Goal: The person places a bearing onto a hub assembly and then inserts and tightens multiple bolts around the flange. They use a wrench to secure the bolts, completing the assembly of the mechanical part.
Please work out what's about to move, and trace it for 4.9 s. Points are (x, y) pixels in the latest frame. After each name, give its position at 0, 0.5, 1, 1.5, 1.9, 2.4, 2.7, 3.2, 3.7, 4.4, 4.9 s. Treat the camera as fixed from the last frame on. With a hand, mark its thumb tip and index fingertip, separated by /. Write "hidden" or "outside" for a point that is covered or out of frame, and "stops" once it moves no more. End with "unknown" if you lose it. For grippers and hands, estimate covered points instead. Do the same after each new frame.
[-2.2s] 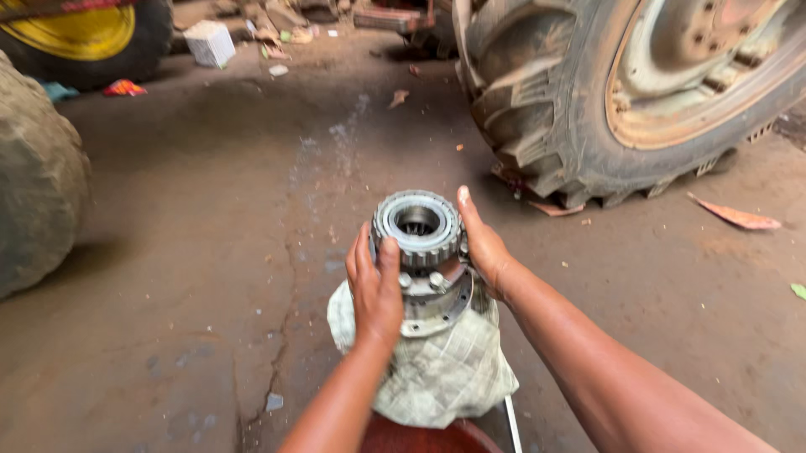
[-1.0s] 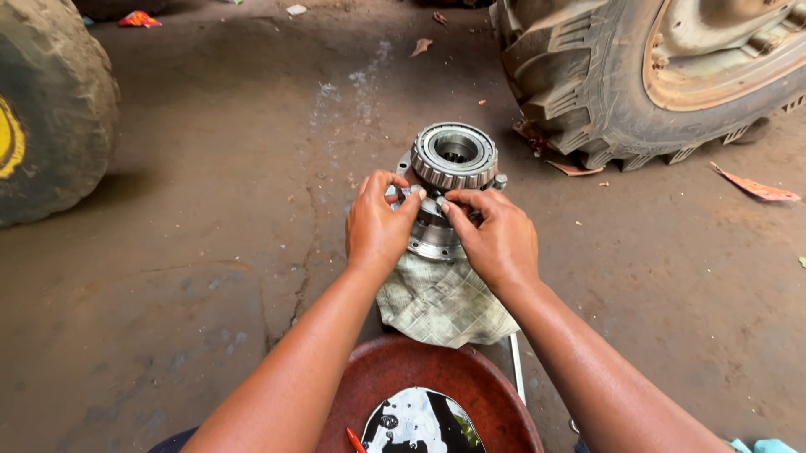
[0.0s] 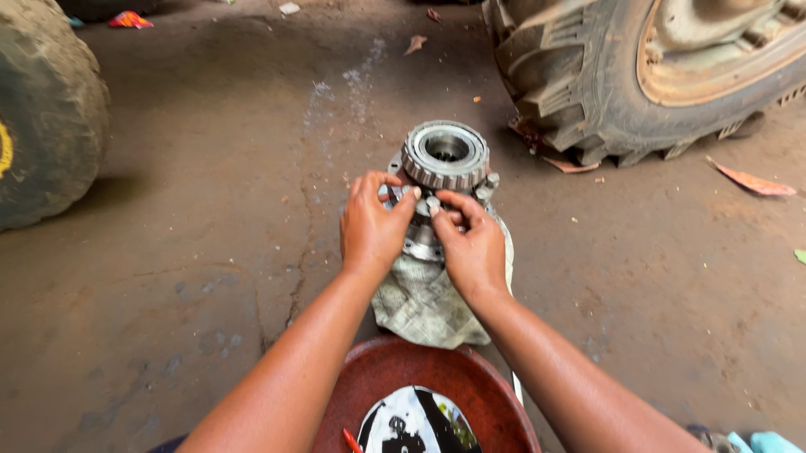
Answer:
steel hub assembly with roller bearing: (441, 191) (434, 193) (438, 199) (438, 202) (438, 209) (441, 211) (441, 205) (439, 195) (433, 190) stops
left hand: (416, 193)/(399, 188) (411, 205)/(391, 198) (416, 199)/(388, 185) (418, 200)/(394, 199) (418, 211)/(392, 206) (415, 211)/(396, 208) (423, 202)/(398, 190) (406, 196)/(401, 179) (407, 198)/(394, 176) stops
right hand: (439, 214)/(444, 200) (428, 211)/(436, 207) (413, 138)/(441, 89) (395, 147)/(421, 133) (399, 151)/(424, 138) (400, 149)/(425, 137) (402, 143)/(425, 132) (419, 126)/(433, 116) (425, 142)/(430, 113) (426, 135)/(431, 110) (425, 135)/(431, 108)

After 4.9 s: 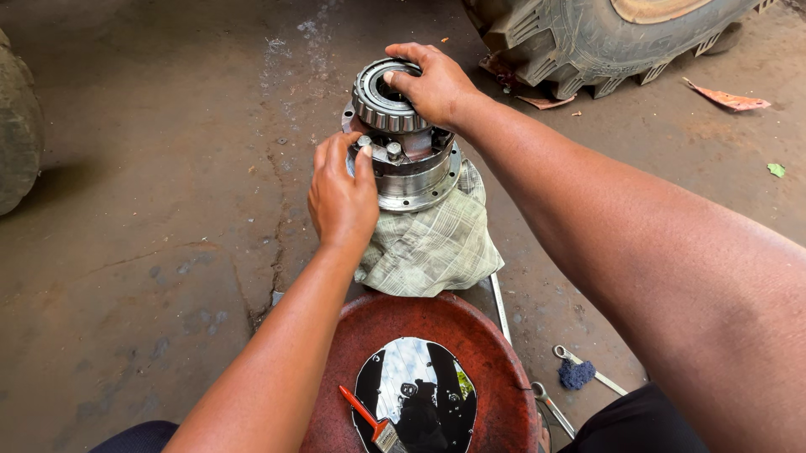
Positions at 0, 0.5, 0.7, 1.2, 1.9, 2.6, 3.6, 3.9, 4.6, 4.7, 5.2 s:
steel hub assembly with roller bearing: (401, 140) (397, 140) (397, 139) (399, 138) (395, 139) (402, 145) (411, 161) (414, 156) (407, 156) (406, 155) (394, 146)
steel hex bolt: (364, 142) (360, 144) (360, 140) (362, 141) (360, 142) (362, 149) (376, 160) (379, 153) (366, 152) (364, 152) (354, 151)
steel hex bolt: (393, 150) (393, 150) (393, 150) (393, 150) (393, 150) (393, 150) (393, 150) (393, 150) (395, 156) (392, 157) (378, 160)
left hand: (368, 147)/(353, 134) (360, 147)/(354, 130) (370, 150)/(343, 144) (369, 146)/(346, 141) (363, 147)/(351, 139) (364, 157)/(356, 138) (382, 160)/(367, 149) (416, 175)/(384, 163) (408, 169)/(387, 164) (403, 167)/(389, 153) (385, 165)/(381, 148)
right hand: (384, 79)/(388, 48) (385, 79)/(387, 50) (385, 79)/(387, 52) (385, 82)/(389, 52) (383, 84)/(386, 53) (385, 87)/(388, 56) (398, 106)/(402, 75) (403, 106)/(406, 76) (391, 104)/(396, 74) (390, 102)/(395, 72) (379, 91)/(383, 60)

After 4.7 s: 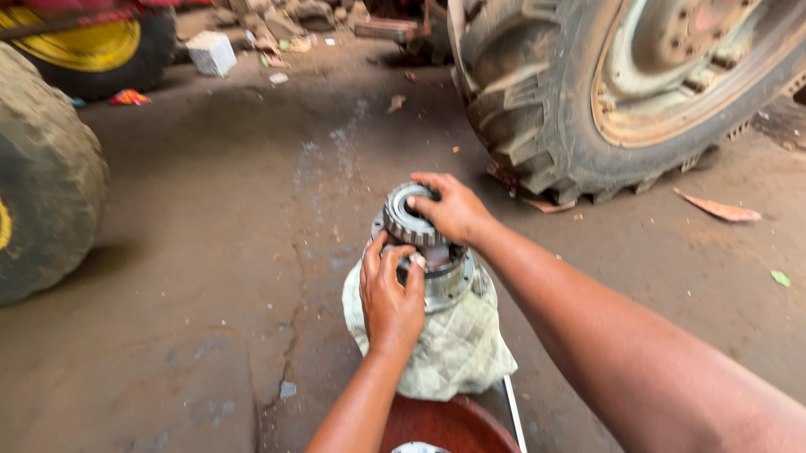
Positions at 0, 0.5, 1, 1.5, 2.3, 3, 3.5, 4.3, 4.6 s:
steel hub assembly with roller bearing: (423, 249) (413, 240) stops
left hand: (421, 261)/(410, 248) (406, 258)/(403, 244) (410, 252)/(390, 245) (409, 250)/(397, 240) (407, 250)/(401, 242) (418, 251)/(395, 241) (416, 255)/(393, 248) (418, 251)/(391, 245) (411, 254)/(398, 244)

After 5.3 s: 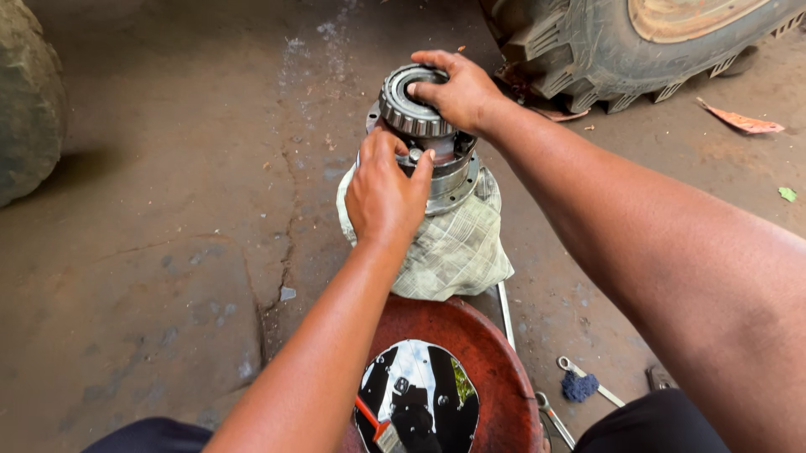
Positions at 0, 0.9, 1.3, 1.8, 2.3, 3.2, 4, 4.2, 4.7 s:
left hand: (426, 162)/(399, 158) (425, 156)/(405, 145) (426, 153)/(404, 142) (426, 155)/(414, 143) (419, 160)/(412, 143) (425, 158)/(405, 150) (429, 157)/(410, 138) stops
right hand: (413, 92)/(416, 59) (412, 86)/(414, 54) (413, 87)/(415, 53) (412, 90)/(415, 56) (413, 92)/(416, 59) (468, 150)/(483, 143) (459, 131)/(482, 133) (461, 131)/(473, 121) (462, 139)/(477, 134)

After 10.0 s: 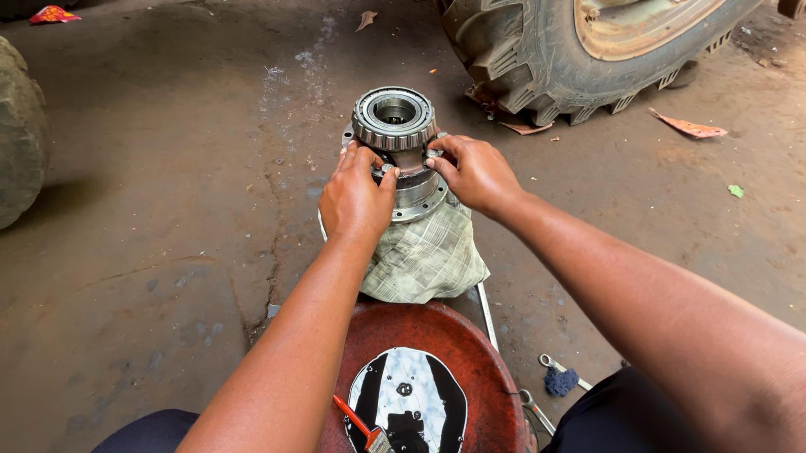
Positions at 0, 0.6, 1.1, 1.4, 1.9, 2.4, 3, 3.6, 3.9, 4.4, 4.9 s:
steel hub assembly with roller bearing: (395, 155) (394, 157) (401, 159) (416, 164) (418, 168) (419, 164) (422, 169) (419, 172) (417, 159) (411, 156) (409, 153)
steel hex bolt: (432, 155) (431, 157) (436, 163) stops
steel hex bolt: (442, 136) (442, 136) (442, 136) (442, 136) (468, 142) (468, 139) (468, 147) (461, 151) (454, 146) (441, 150) (441, 147)
left hand: (394, 172)/(377, 167) (393, 173)/(375, 166) (393, 178)/(376, 173) (396, 174)/(384, 163) (448, 182)/(425, 170) (436, 183)/(427, 172) (451, 176)/(409, 113) (440, 191)/(404, 121) (433, 183)/(399, 113) (426, 182)/(399, 113) (426, 180)/(398, 112)
right hand: (430, 162)/(435, 149) (427, 162)/(431, 145) (435, 172)/(437, 158) (437, 181)/(442, 169) (460, 165)/(459, 147) (451, 161)/(465, 160) (477, 165)/(469, 163) (447, 171)/(466, 166) (442, 159)/(461, 153) (436, 156)/(457, 150) (438, 155)/(451, 147)

